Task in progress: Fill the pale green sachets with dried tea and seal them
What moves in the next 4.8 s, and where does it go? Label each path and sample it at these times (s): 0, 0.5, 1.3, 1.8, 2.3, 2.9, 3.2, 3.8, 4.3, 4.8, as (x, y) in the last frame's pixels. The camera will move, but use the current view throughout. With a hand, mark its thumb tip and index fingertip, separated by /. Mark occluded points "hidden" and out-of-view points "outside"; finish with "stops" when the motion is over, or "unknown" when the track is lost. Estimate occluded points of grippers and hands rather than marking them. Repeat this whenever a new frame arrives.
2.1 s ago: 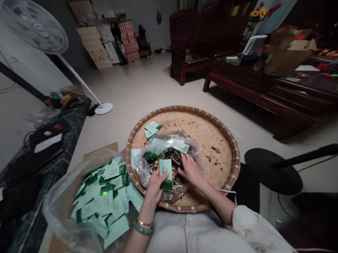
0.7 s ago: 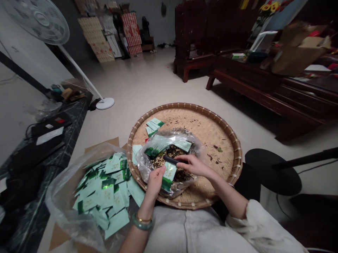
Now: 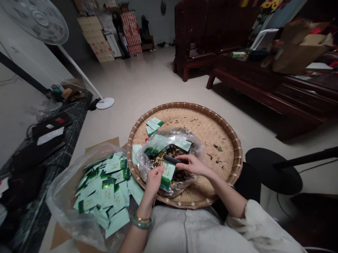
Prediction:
pale green sachet: (167, 176) (166, 176) (163, 170) (169, 177) hidden hidden hidden hidden hidden hidden
pale green sachet: hidden hidden hidden hidden hidden hidden hidden hidden (158, 149) (166, 161)
left hand: (165, 166)/(167, 173) (165, 166)/(167, 173) (158, 164)/(161, 171) (162, 170)/(163, 175) (149, 156)/(150, 152) (154, 156)/(155, 156) (155, 155)/(153, 149) (151, 152)/(151, 147) (149, 152)/(151, 151) (159, 165)/(159, 163)
right hand: (176, 165)/(173, 160) (175, 165)/(172, 160) (179, 164)/(179, 153) (174, 157)/(173, 163) (181, 151)/(177, 155) (181, 152)/(177, 154) (177, 153)/(174, 152) (177, 154)/(173, 153) (172, 152)/(169, 151) (175, 154)/(170, 146)

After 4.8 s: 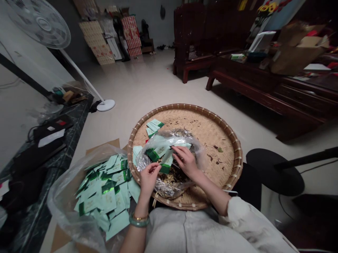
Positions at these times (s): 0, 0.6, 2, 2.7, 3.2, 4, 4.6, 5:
pale green sachet: (166, 162) (170, 166) (169, 167) (164, 169) (157, 168) (155, 170) (159, 169) (164, 170)
left hand: (160, 166)/(159, 165) (163, 169)/(162, 168) (161, 167)/(160, 162) (165, 172)/(164, 163) (160, 173)/(155, 162) (159, 173)/(154, 162) (162, 172)/(159, 162) (166, 173)/(165, 161)
right hand: (175, 155)/(170, 147) (176, 158)/(172, 151) (173, 163)/(174, 172) (179, 158)/(174, 163) (175, 181)/(165, 166) (167, 181)/(160, 171) (175, 166)/(171, 163) (171, 171)/(163, 166)

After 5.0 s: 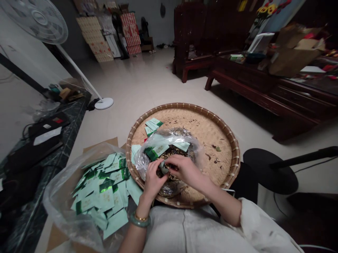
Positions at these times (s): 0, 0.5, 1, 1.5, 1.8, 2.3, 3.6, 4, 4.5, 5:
pale green sachet: (163, 169) (163, 169) (155, 167) (156, 168) (159, 169) (163, 169) (170, 177) (165, 171) (167, 177) (168, 173)
left hand: (165, 171)/(164, 160) (166, 172)/(164, 160) (159, 170)/(154, 160) (161, 170)/(156, 160) (163, 171)/(160, 160) (166, 172)/(163, 160) (175, 174)/(172, 169) (170, 169)/(169, 166) (174, 176)/(171, 171) (168, 166)/(171, 170)
right hand: (170, 169)/(162, 165) (173, 163)/(166, 158) (175, 180)/(172, 177) (172, 179)/(170, 178) (174, 173)/(171, 174) (171, 165)/(167, 160) (172, 165)/(173, 167) (181, 168)/(179, 154) (179, 168)/(175, 161) (176, 164)/(174, 160)

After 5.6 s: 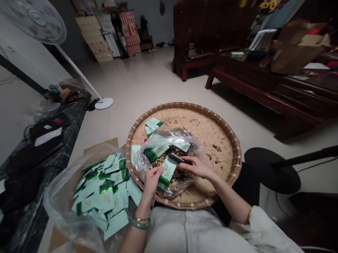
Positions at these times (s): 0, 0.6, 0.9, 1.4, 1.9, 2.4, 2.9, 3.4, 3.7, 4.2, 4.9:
pale green sachet: (167, 173) (167, 176) (165, 174) (166, 174) (124, 163) hidden hidden hidden hidden hidden hidden
pale green sachet: hidden hidden hidden hidden hidden (159, 151) (170, 165) (172, 167) (171, 167) (173, 173) (171, 174)
left hand: (165, 168)/(166, 168) (165, 168)/(167, 169) (162, 167)/(164, 167) (163, 169)/(164, 171) (127, 169)/(133, 161) (154, 157)/(155, 151) (165, 171)/(163, 169) (167, 173)/(165, 170) (162, 169)/(162, 166) (162, 169)/(165, 167) (168, 179)/(172, 168)
right hand: (179, 165)/(176, 161) (176, 167)/(175, 164) (177, 164)/(175, 162) (179, 162)/(179, 157) (176, 153)/(171, 156) (176, 164)/(173, 163) (177, 157)/(174, 149) (179, 160)/(176, 157) (178, 164)/(177, 167) (175, 173)/(171, 175) (174, 170)/(174, 181)

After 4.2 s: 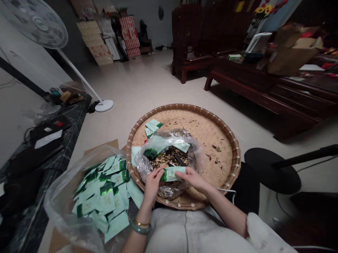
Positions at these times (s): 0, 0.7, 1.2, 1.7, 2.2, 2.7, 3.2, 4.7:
pale green sachet: (173, 174) (171, 175) (148, 167) (145, 166) (145, 166) (149, 167) (161, 167) (163, 170)
left hand: (163, 170)/(165, 167) (168, 179)/(172, 169) (153, 172)/(147, 165) (150, 171)/(144, 165) (150, 170)/(144, 164) (153, 170)/(146, 163) (162, 172)/(161, 162) (164, 174)/(160, 162)
right hand: (175, 173)/(171, 175) (174, 170)/(174, 181) (173, 164)/(165, 155) (160, 172)/(155, 160) (157, 174)/(152, 167) (164, 165)/(161, 163) (173, 165)/(168, 162) (168, 171)/(167, 172)

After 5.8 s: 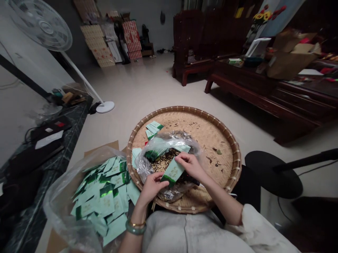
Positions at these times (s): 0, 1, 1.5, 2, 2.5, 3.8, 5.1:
black handheld heat sealer: (186, 174) (186, 174) (186, 174) (186, 174) (179, 164) (239, 164) (190, 160)
pale green sachet: (173, 172) (168, 177) (169, 177) (171, 182) (164, 172) (189, 181) (162, 176)
left hand: (170, 183)/(170, 175) (170, 180)/(170, 179) (166, 173)/(168, 183) (174, 176)/(174, 179) (169, 171)/(170, 169) (190, 172)/(190, 178) (161, 170)/(165, 176)
right hand: (176, 157)/(177, 164) (172, 178)/(176, 175) (175, 169)/(177, 165) (172, 170)/(175, 174) (182, 173)/(179, 159) (197, 168)/(193, 170) (184, 165)/(184, 168)

